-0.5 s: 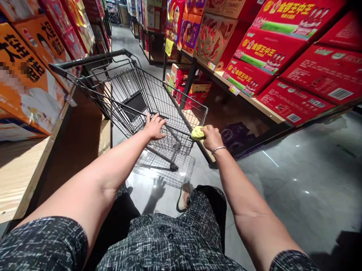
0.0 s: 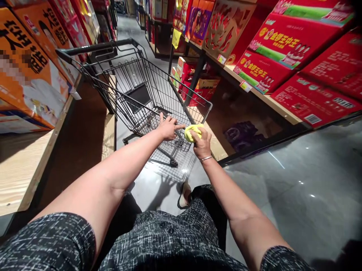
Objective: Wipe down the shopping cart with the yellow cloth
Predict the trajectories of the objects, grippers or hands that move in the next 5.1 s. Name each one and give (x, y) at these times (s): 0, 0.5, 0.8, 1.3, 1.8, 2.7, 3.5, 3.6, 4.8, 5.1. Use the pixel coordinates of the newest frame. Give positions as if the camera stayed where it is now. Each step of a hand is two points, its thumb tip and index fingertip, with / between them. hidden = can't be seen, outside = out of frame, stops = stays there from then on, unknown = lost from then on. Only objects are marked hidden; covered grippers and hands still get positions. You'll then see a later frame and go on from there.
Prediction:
black wire shopping cart: (150, 102) (149, 102) (148, 102) (147, 103) (146, 108) (147, 110) (145, 109) stops
yellow cloth: (192, 132) (182, 151) (194, 136) (188, 148) (203, 131) (160, 148) (153, 146) (156, 145) (150, 149) (157, 139)
left hand: (177, 136)/(185, 127) (176, 135)/(185, 127) (175, 134)/(184, 128) (171, 136)/(181, 131) (169, 144)/(169, 140) (150, 146)/(154, 146) (143, 141)/(143, 144) (144, 142)/(144, 143) (140, 142)/(145, 139) (138, 142)/(138, 141)
right hand: (197, 141)/(189, 132) (186, 155)/(179, 151) (196, 145)/(190, 138) (190, 156)/(183, 149) (207, 139)/(201, 129) (161, 157)/(154, 150) (155, 150)/(149, 147) (157, 148)/(151, 147) (152, 153)/(146, 152) (160, 142)/(155, 140)

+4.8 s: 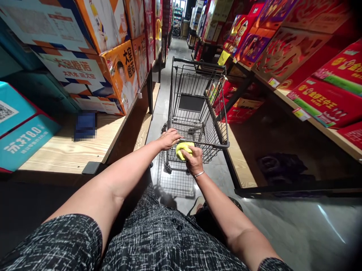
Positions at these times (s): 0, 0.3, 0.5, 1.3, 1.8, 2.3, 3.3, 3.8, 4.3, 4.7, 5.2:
black wire shopping cart: (192, 114) (192, 113) (192, 112) (192, 113) (190, 112) (192, 112) (190, 111) (190, 110) (186, 110) (183, 110) (183, 113)
yellow cloth: (184, 150) (194, 143) (217, 146) (186, 157) (190, 160) (203, 143) (210, 128) (194, 147) (191, 150) (180, 156) (180, 147)
left hand: (179, 141)/(182, 139) (178, 140)/(177, 140) (179, 138)/(176, 139) (180, 146)/(182, 136) (178, 141)/(179, 134) (177, 138)/(175, 134) (190, 146)/(193, 135) (182, 139)/(191, 137) (182, 133)/(183, 137) (177, 132)/(175, 139) (172, 135)/(170, 143)
right hand: (186, 154)/(180, 151) (196, 145)/(191, 142) (222, 152)/(215, 145) (190, 160)/(185, 158) (193, 164)/(188, 160) (206, 150)/(201, 144) (215, 137)/(209, 127) (194, 154)/(189, 149) (195, 153)/(189, 147) (183, 163)/(179, 156) (185, 152)/(179, 150)

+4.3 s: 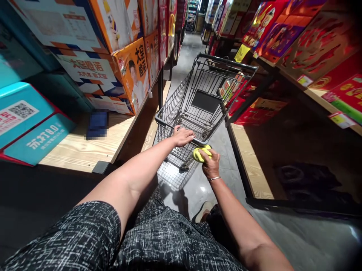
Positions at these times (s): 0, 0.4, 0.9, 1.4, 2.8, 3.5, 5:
black wire shopping cart: (198, 111) (195, 111) (195, 114) (199, 117) (218, 123) (222, 122) (218, 127)
yellow cloth: (201, 154) (189, 159) (190, 151) (213, 131) (190, 160) (202, 139) (230, 129)
left hand: (193, 136)/(193, 139) (187, 135)/(185, 142) (182, 137)/(179, 145) (181, 142)/(173, 145) (185, 147)/(187, 145) (181, 147)/(184, 136) (167, 136)/(167, 135)
right hand: (206, 158)/(199, 151) (192, 166)/(187, 159) (195, 157)/(188, 154) (213, 141)/(214, 130) (193, 167)/(189, 161) (203, 146)/(203, 139) (236, 136)/(232, 128)

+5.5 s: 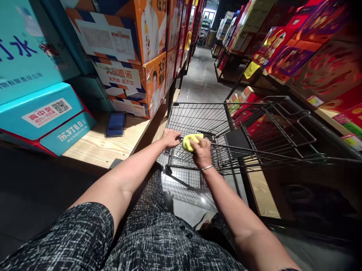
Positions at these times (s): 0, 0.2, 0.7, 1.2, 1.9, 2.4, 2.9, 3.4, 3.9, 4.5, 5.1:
black wire shopping cart: (229, 141) (230, 142) (235, 147) (235, 148) (237, 148) (234, 147) (237, 146) (234, 146) (235, 148) (232, 148) (230, 148)
yellow cloth: (192, 142) (185, 148) (191, 163) (188, 163) (213, 163) (194, 164) (191, 142) (262, 162) (218, 150) (195, 170) (214, 161)
left hand: (179, 142)/(178, 141) (178, 143)/(180, 141) (187, 140)/(184, 143) (197, 145)/(196, 144) (197, 143)/(191, 147) (194, 142)/(194, 143) (191, 143)/(195, 137) (190, 144)/(191, 139) (199, 154)/(209, 146) (204, 143)/(205, 143) (206, 143)/(208, 139)
right hand: (197, 148)/(190, 141) (187, 155)/(180, 150) (196, 165)/(190, 161) (192, 169)/(185, 165) (216, 169)/(210, 163) (200, 168)/(193, 164) (194, 148)/(188, 140) (267, 173)/(262, 160) (222, 158)/(215, 149) (200, 174)/(193, 170) (216, 167)/(211, 161)

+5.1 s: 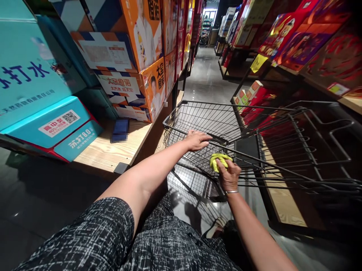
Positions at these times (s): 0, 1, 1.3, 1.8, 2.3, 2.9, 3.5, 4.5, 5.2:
black wire shopping cart: (235, 147) (236, 145) (235, 144) (231, 142) (231, 142) (233, 142) (230, 140) (232, 140) (226, 140)
yellow cloth: (219, 162) (231, 163) (204, 171) (260, 151) (218, 143) (227, 146) (199, 167) (219, 175) (215, 173)
left hand: (209, 143)/(212, 139) (205, 138)/(205, 138) (207, 139)/(207, 139) (208, 138)/(209, 139) (206, 137)/(207, 138) (214, 150)/(223, 142) (211, 137)/(211, 135) (235, 150)/(235, 149) (230, 146)/(230, 146)
right hand: (222, 168)/(216, 161) (234, 168)/(229, 160) (207, 174)/(201, 172) (261, 161)/(257, 147) (226, 151)/(217, 141) (231, 154)/(226, 144) (201, 170)/(197, 168) (225, 180)/(217, 173) (218, 180)/(210, 173)

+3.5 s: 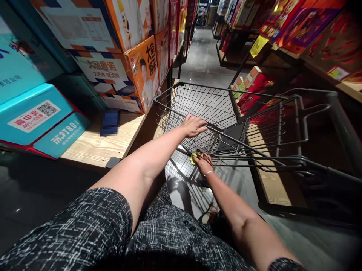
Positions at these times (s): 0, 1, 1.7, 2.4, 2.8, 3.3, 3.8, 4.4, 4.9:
black wire shopping cart: (226, 129) (228, 130) (223, 130) (218, 120) (221, 118) (222, 119) (212, 120) (209, 113) (206, 115)
yellow cloth: (195, 158) (215, 165) (210, 163) (252, 151) (294, 147) (279, 144) (243, 138) (205, 131) (244, 127)
left hand: (206, 128)/(207, 126) (231, 140)/(231, 139) (226, 136)/(225, 136) (220, 122)/(219, 124) (240, 146)/(246, 136) (244, 132)/(236, 135) (205, 118)/(205, 126) (187, 118)/(187, 103) (182, 112)/(182, 100)
right hand: (197, 161)/(193, 159) (220, 169)/(213, 163) (213, 169)/(206, 163) (251, 160)/(243, 152) (295, 161)/(288, 140) (292, 164)/(282, 141) unknown

